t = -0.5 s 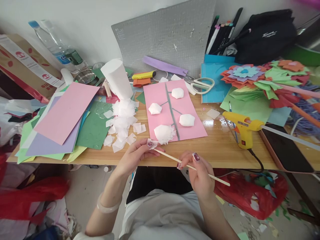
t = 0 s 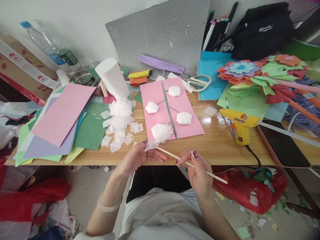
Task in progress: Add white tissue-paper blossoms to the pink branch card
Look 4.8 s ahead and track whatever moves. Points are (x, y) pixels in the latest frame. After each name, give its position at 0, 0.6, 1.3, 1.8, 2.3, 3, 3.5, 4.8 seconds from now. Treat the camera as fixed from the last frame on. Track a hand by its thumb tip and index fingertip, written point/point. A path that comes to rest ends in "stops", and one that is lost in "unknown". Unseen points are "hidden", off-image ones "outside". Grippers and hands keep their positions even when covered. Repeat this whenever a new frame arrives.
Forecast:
wooden stick: (190, 165) (194, 166) (199, 162) (196, 165) (197, 166) (209, 161) (201, 163) (192, 164)
small white tissue square: (151, 145) (152, 150) (155, 149) (156, 148) (157, 152) (155, 134) (162, 139) (159, 141)
left hand: (150, 142)/(163, 152) (153, 151)/(165, 151) (155, 152)/(155, 153) (160, 151)/(165, 153) (161, 155)/(168, 146) (153, 135)/(154, 135) (157, 137)/(161, 137) (150, 143)/(153, 143)
right hand: (194, 153)/(180, 165) (201, 154)/(188, 169) (208, 151)/(197, 165) (204, 153)/(193, 169) (203, 155)/(189, 169) (214, 150)/(197, 158) (199, 151)/(187, 160) (185, 151)/(177, 159)

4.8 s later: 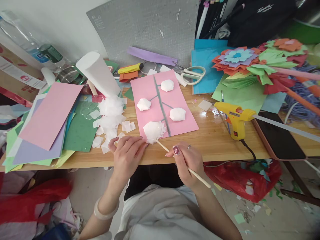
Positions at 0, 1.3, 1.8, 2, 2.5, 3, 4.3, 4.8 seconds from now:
wooden stick: (183, 164) (181, 164) (170, 168) (184, 164) (175, 165) (153, 182) (162, 185) (172, 180)
left hand: (142, 143)/(145, 142) (131, 154)/(134, 148) (132, 159)/(135, 161) (95, 159)/(94, 160) (87, 167)/(88, 172) (138, 186)/(140, 187) (142, 176)/(144, 182) (146, 178)/(145, 183)
right hand: (176, 151)/(168, 158) (188, 150)/(177, 168) (179, 153)/(169, 171) (193, 150)/(184, 169) (184, 165)/(168, 164) (137, 188)/(134, 187) (149, 183)/(153, 190) (156, 182)/(154, 189)

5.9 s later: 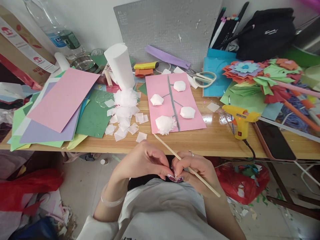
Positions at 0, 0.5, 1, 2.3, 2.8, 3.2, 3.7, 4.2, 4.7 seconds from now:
wooden stick: (186, 165) (189, 163) (192, 166) (206, 157) (201, 152) (198, 149) (194, 146) (217, 151) (210, 148)
small white tissue square: (142, 137) (142, 137) (142, 137) (142, 137) (144, 136) (143, 132) (168, 141) (166, 141) (168, 143)
left hand: (175, 177)/(172, 178) (174, 175)/(170, 176) (175, 175)/(170, 175) (133, 139)/(138, 138) (143, 135)/(144, 133) (146, 133)/(140, 129) (168, 144)/(164, 132) (161, 137)/(156, 129) (162, 140)/(161, 132)
right hand: (175, 177)/(176, 181) (178, 174)/(179, 176) (173, 178)/(178, 177) (190, 155)/(188, 156) unknown

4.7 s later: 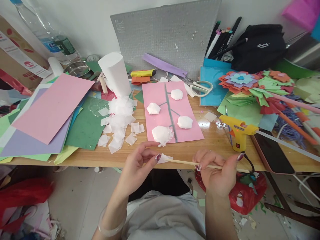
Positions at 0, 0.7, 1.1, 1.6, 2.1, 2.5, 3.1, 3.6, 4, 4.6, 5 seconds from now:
wooden stick: (209, 166) (209, 166) (215, 167) (220, 165) (212, 161) (219, 162) (209, 159) (205, 158) (198, 163) (199, 165) (211, 147)
small white tissue square: (165, 159) (166, 162) (170, 157) (159, 149) (166, 140) (167, 143) (167, 143) (166, 144) hidden hidden hidden
left hand: (158, 155)/(158, 145) (163, 158)/(163, 146) (168, 156)/(168, 147) (160, 151)/(159, 146) (163, 141)/(166, 134) (160, 146)/(164, 145) (161, 145)/(168, 147) (157, 147)/(162, 148) (150, 148)/(155, 144) (149, 149)/(154, 142) (121, 145)/(122, 141)
right hand: (243, 156)/(203, 171) (242, 153)/(208, 172) (248, 156)/(212, 171) (251, 156)/(213, 169) (231, 154)/(196, 161) (239, 154)/(202, 161) (221, 150)/(192, 158) (215, 150)/(189, 159) (200, 153)/(182, 158) (209, 157)/(184, 161) (202, 147)/(199, 140)

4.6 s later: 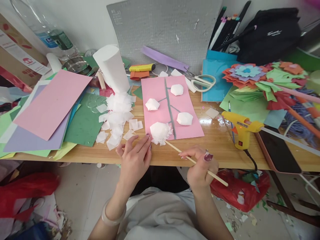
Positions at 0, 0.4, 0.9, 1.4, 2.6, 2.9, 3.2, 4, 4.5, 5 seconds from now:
wooden stick: (197, 163) (210, 145) (197, 150) (199, 163) (194, 172) (194, 172) (192, 170) (195, 166) (195, 168) (194, 172)
pink branch card with white blossoms: (170, 107) (170, 108) (171, 113) (168, 118) stops
small white tissue square: hidden (115, 142) (107, 139) (102, 140) (149, 157) (153, 156) (152, 157) (151, 155) (153, 155) (148, 157)
left hand: (147, 146)/(152, 139) (118, 142)/(120, 138) (112, 133)/(110, 135) (109, 134)/(109, 136) (145, 154)/(140, 140) (148, 155)/(146, 143) (148, 156)/(147, 144) (152, 157)/(149, 144) (154, 155)/(155, 145) (149, 158)/(147, 146)
right hand: (207, 155)/(181, 159) (201, 145)/(198, 137) (188, 148)/(189, 143) (192, 162)/(189, 154) (214, 160)/(181, 172) (215, 159)/(184, 173) (214, 157)/(184, 170) (217, 155)/(190, 167) (215, 156)/(189, 170) (217, 164)/(188, 175)

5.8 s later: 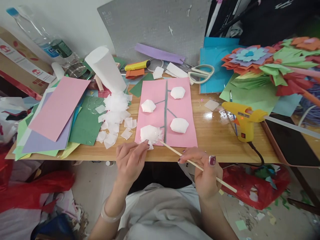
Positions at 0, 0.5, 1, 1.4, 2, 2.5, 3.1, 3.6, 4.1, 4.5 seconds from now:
wooden stick: (198, 166) (184, 168) (177, 171) (172, 172) (197, 150) (194, 169) (201, 170) (192, 168) (184, 171) (185, 168)
pink branch card with white blossoms: (166, 111) (166, 111) (166, 111) (166, 111) (164, 107) (163, 114) (160, 113) stops
small white tissue square: hidden hidden hidden hidden hidden hidden (125, 121) (130, 141) (141, 148) (142, 148)
left hand: (145, 147)/(145, 143) (145, 148)/(149, 144) (146, 147)/(134, 131) (148, 149)/(128, 128) (150, 152)/(132, 124) (153, 156)/(134, 123) (124, 122)/(127, 120) (130, 137)/(124, 125) (139, 145)/(136, 132) (141, 146)/(142, 137)
right hand: (211, 158)/(182, 163) (185, 160)/(166, 161) (173, 160)/(159, 162) (169, 162)/(156, 164) (204, 143)/(187, 144) (197, 164)/(182, 162) (210, 162)/(192, 163) (199, 159)/(181, 164) (197, 163)/(177, 173) (197, 159)/(177, 170)

